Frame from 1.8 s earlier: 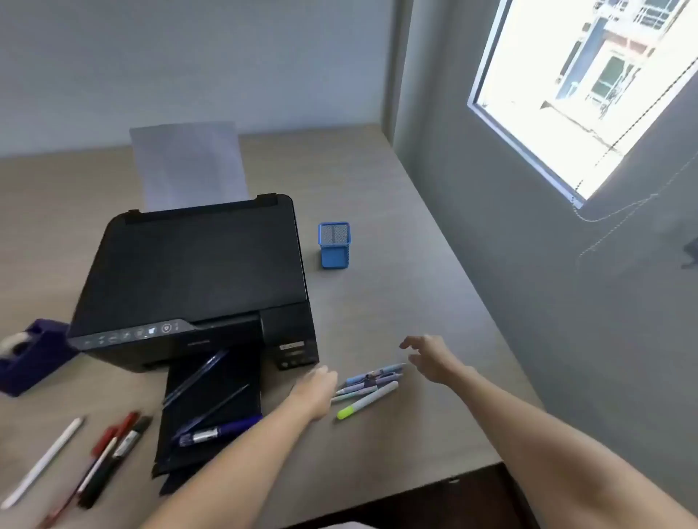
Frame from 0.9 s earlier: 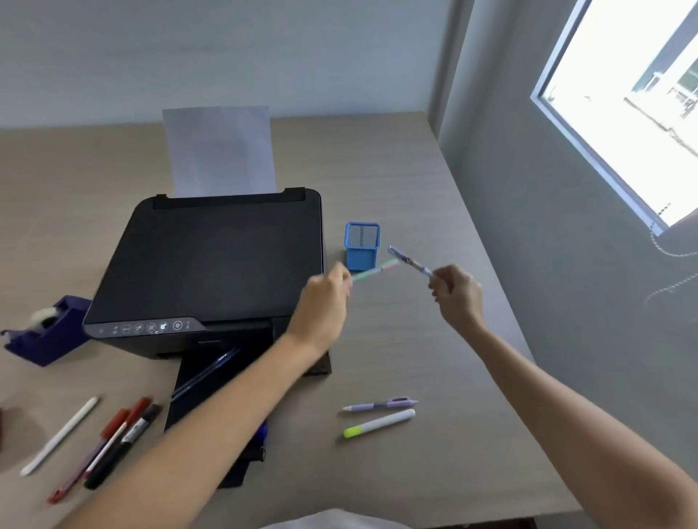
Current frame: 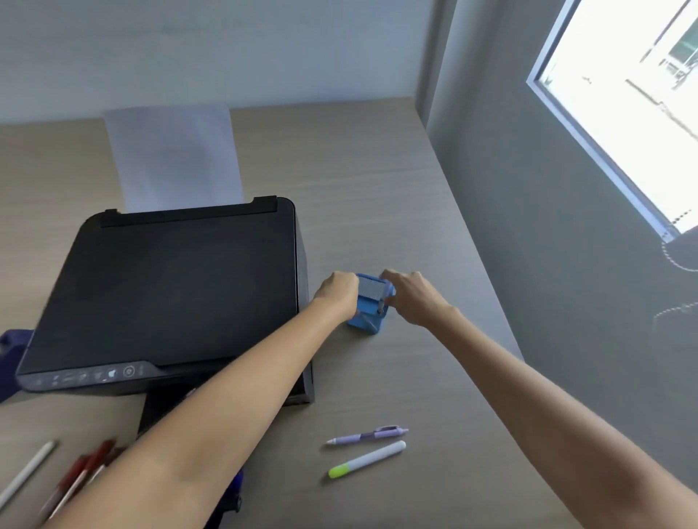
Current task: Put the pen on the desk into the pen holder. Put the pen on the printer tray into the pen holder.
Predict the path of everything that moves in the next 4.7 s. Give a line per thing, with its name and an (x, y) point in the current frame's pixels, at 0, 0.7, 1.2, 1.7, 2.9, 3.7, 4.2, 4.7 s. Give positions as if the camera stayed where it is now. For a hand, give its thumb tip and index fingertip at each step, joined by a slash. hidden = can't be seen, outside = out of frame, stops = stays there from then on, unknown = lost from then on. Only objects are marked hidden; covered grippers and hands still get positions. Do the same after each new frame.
lavender pen: (368, 436) (374, 416) (396, 308) (382, 309) (382, 309) (382, 309) hidden hidden
white highlighter with lime cap: (368, 459) (373, 453) (352, 291) (360, 310) hidden (359, 306) (359, 306) hidden
translucent blue pen: (169, 419) (169, 419) (169, 419) (169, 419) (182, 404) (180, 425) (345, 285) (368, 286)
blue marker and thin blue pen bunch: outside outside outside outside (116, 518) (263, 412) (382, 306) (376, 297)
left hand: (353, 313)/(349, 293) (331, 471)/(341, 457) (327, 296)/(333, 299) (362, 350)/(362, 331) (165, 431)/(159, 410) (140, 447)/(151, 451) (309, 282)/(314, 292) (341, 293)/(348, 284)
right hand: (390, 295)/(387, 279) (401, 417)/(405, 417) (416, 303)/(416, 311) (402, 320)/(403, 300) (216, 464)/(209, 452) (317, 412)/(330, 418) (411, 297)/(407, 301) (379, 297)/(391, 291)

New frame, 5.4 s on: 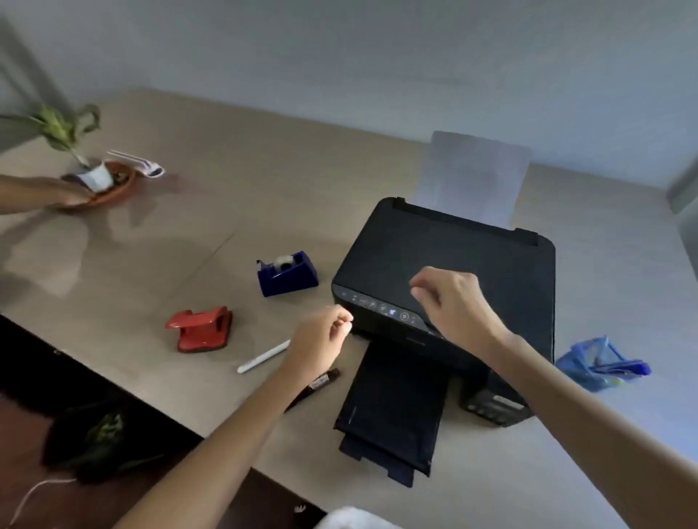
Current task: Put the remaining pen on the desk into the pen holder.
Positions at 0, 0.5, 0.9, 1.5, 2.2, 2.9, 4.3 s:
white pen and red marker bunch: (265, 356) (271, 350) (283, 369) (244, 349) (325, 315) (604, 338) (590, 305)
black marker and red pen bunch: (313, 386) (313, 386) (301, 391) (302, 399) (406, 341) (658, 350) (586, 311)
blue mesh pen holder: (590, 365) (590, 365) (590, 365) (590, 365) (590, 365) (590, 365) (593, 324)
left hand: (346, 325)/(348, 322) (263, 350)/(264, 346) (281, 378)/(278, 375) (245, 363)/(252, 357) (331, 311)/(335, 294) (612, 339)/(619, 335) (559, 303)/(596, 310)
right hand: (419, 288)/(413, 290) (313, 400)/(325, 385) (317, 356)/(320, 366) (315, 375)/(328, 350) (398, 319)/(404, 284) (686, 325)/(685, 330) (631, 311)/(578, 315)

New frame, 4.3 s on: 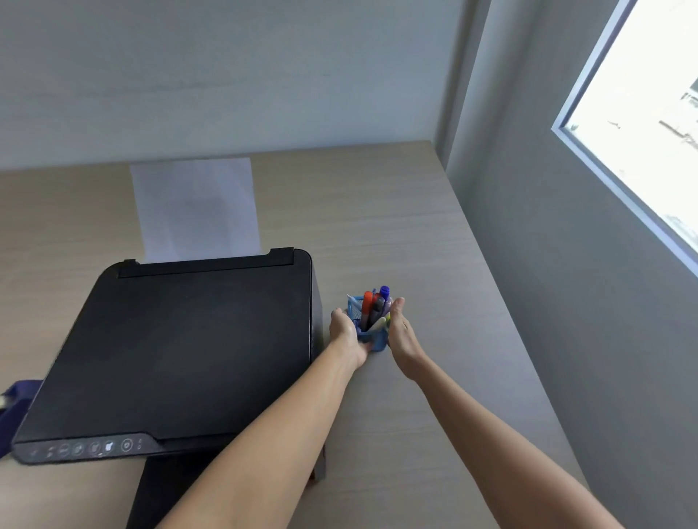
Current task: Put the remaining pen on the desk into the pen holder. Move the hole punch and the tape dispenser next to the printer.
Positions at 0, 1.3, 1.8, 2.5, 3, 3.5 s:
blue mesh pen holder: (369, 325) (354, 329) stops
red hole punch: outside outside outside outside (108, 433) (384, 420)
dark blue tape dispenser: (14, 412) (14, 412) (13, 419) outside (244, 247) (467, 325)
left hand: (339, 311)/(369, 308) outside outside outside (109, 430)/(136, 385) (411, 430)/(391, 401)
right hand: (398, 295)/(368, 310) outside/(24, 326) (17, 427)/(20, 393) outside (248, 267)/(278, 240) (471, 334)/(498, 330)

